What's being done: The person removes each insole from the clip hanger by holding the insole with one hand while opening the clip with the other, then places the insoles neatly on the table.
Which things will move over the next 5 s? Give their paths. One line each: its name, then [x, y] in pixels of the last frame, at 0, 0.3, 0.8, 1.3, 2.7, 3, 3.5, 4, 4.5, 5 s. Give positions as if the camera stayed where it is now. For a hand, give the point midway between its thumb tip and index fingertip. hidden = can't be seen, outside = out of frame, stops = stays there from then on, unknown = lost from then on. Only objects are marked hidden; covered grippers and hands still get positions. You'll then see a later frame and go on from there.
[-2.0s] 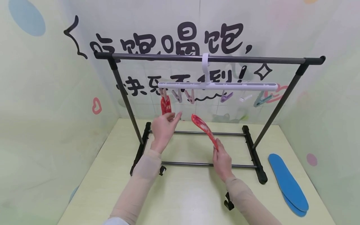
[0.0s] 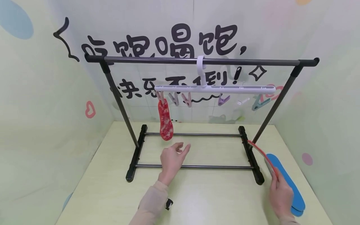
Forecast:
red patterned insole: [265, 157] [279, 159] [286, 162] [280, 170] [283, 182] stops
left hand: [182, 144] [185, 146] [186, 147] [185, 148] [164, 139] [156, 135] [149, 127] [144, 117] [142, 110] [139, 109]
right hand: [269, 170] [284, 174] [292, 177] [284, 183] [248, 162] [233, 157] [211, 148] [190, 139] [173, 132] [164, 128]

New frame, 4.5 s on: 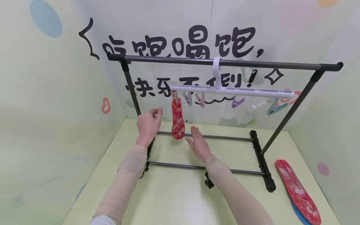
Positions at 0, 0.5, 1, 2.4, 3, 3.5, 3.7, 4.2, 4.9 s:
red patterned insole: [178, 119] [178, 119] [174, 118] [178, 120] [178, 121] [178, 120] [179, 121] [178, 128] [188, 130]
white clip hanger: [229, 91] [229, 91] [229, 91] [230, 91] [226, 90] [226, 89] [224, 88] [223, 87] [219, 90]
left hand: [156, 109] [153, 108] [156, 104] [170, 100] stops
right hand: [184, 132] [176, 128] [172, 127] [172, 132] [171, 132] [176, 132] [179, 133] [185, 137] [198, 137]

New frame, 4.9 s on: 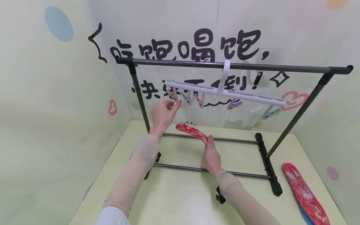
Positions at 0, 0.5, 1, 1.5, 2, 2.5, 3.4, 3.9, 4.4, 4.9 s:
red patterned insole: [193, 131] [198, 132] [214, 137] [232, 144] [256, 153] [284, 166] [308, 176] [307, 175] [303, 185] [303, 187]
left hand: [174, 103] [176, 121] [176, 130] [182, 136] [185, 143] [188, 147] [190, 155] stops
right hand: [203, 139] [208, 140] [223, 144] [241, 153] [266, 166] [297, 181] [317, 193] [317, 192] [304, 196] [301, 196]

